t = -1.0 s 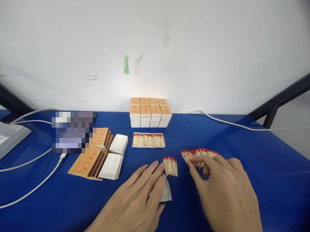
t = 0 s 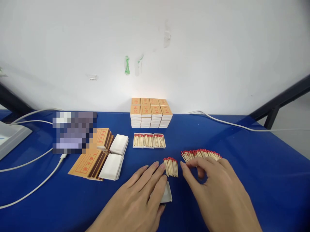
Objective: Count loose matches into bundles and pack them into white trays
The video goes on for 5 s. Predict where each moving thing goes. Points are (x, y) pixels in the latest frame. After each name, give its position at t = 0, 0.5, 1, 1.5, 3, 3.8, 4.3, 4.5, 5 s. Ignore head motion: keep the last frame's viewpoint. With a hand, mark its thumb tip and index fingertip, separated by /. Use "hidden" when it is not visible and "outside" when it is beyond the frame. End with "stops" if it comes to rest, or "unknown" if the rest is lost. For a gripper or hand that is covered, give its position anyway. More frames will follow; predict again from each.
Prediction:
red-tipped match: hidden (185, 158) (184, 163) (178, 166) hidden hidden hidden hidden hidden
right hand: (184, 161)/(186, 171) (191, 161)/(191, 163) (191, 165)/(191, 171) (185, 167)/(186, 177) (180, 170)/(181, 172) (180, 160)/(175, 152) (181, 160)/(176, 160) (182, 159)/(178, 157) (185, 173)/(185, 174)

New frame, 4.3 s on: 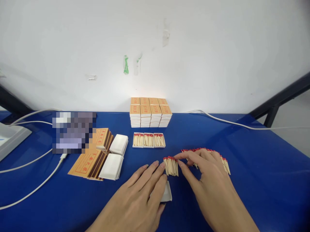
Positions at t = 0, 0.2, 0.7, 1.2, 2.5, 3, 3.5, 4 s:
right hand: (180, 159)/(176, 159) (182, 159)/(178, 156) (185, 172)/(185, 173) (192, 162)/(192, 160) (180, 166)/(181, 173) (177, 162)/(181, 174) (188, 169)/(189, 177) (183, 164)/(184, 174)

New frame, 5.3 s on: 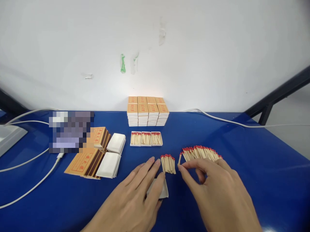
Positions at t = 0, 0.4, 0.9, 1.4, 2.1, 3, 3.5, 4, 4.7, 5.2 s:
red-tipped match: (180, 160) (174, 163) (174, 164) (176, 166) (177, 167) (177, 166) hidden hidden hidden hidden
right hand: (182, 162)/(183, 171) (176, 166)/(178, 172) (177, 159)/(179, 169) (179, 155)/(171, 155) (188, 166)/(183, 164) (181, 161)/(181, 167) (190, 158)/(188, 160) (193, 162)/(191, 166) (191, 159)/(188, 164) (180, 160)/(180, 170)

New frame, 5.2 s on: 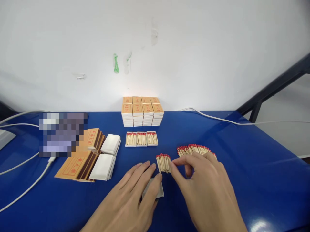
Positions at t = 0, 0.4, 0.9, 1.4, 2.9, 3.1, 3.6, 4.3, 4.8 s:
left hand: (148, 193)/(162, 174) (148, 193)/(159, 175) (142, 194)/(159, 178) (145, 194)/(159, 179) (143, 193)/(158, 177) (147, 194)/(156, 188) (144, 196)/(152, 204) (148, 192)/(152, 200) (145, 195)/(150, 199)
right hand: (174, 159)/(175, 169) (176, 156)/(175, 166) (185, 160)/(184, 164) (186, 159)/(185, 162) (177, 157)/(179, 168) (166, 154)/(179, 166) (161, 162)/(168, 164) (166, 159)/(164, 164) (170, 159)/(170, 161)

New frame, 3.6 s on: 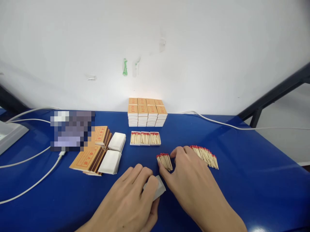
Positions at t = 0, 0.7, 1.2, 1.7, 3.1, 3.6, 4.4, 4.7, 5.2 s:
white matchbox tray: (155, 186) (157, 183) (158, 182) (158, 181) (160, 180) (160, 178) (161, 178) (161, 178) (159, 179)
small bundle of red-tipped matches: (165, 162) (163, 158) (168, 156) (180, 154) (160, 179) (160, 177) (161, 178) (161, 178) (158, 179)
left hand: (148, 189)/(156, 196) (153, 186)/(156, 193) (149, 189)/(154, 192) (147, 187)/(152, 193) (151, 182)/(149, 175) (151, 184)/(155, 174) (151, 183)/(156, 175) (152, 183)/(158, 177) (146, 185)/(156, 177)
right hand: (164, 160)/(170, 162) (169, 158)/(167, 162) (173, 158)/(172, 160) (178, 155)/(180, 158) (159, 180)/(159, 181) (162, 191)/(166, 185) (167, 180)/(169, 178) (165, 177)/(166, 176) (157, 192)/(160, 194)

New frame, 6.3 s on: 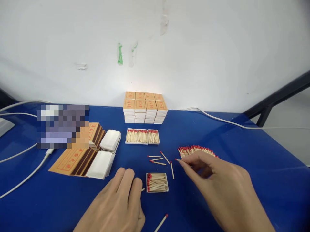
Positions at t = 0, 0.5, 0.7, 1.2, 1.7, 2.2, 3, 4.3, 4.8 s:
red-tipped match: (142, 189) (142, 183) (142, 180) (143, 179) (143, 173) (146, 170) hidden hidden hidden
red-tipped match: (161, 223) (161, 223) (161, 223) (161, 223) (161, 223) (161, 223) (161, 223) (161, 223) (167, 212)
red-tipped match: (172, 170) (175, 169) (172, 159) hidden hidden hidden hidden hidden hidden
few red-tipped matches: (156, 160) (156, 160) (156, 160) (156, 160) (156, 159) (154, 159) (156, 178) hidden hidden
right hand: (181, 160)/(182, 167) (180, 168)/(181, 174) (177, 157)/(178, 165) (164, 152)/(165, 156) (155, 161)/(153, 161) (158, 160)/(160, 165) (164, 178)/(161, 184) unknown

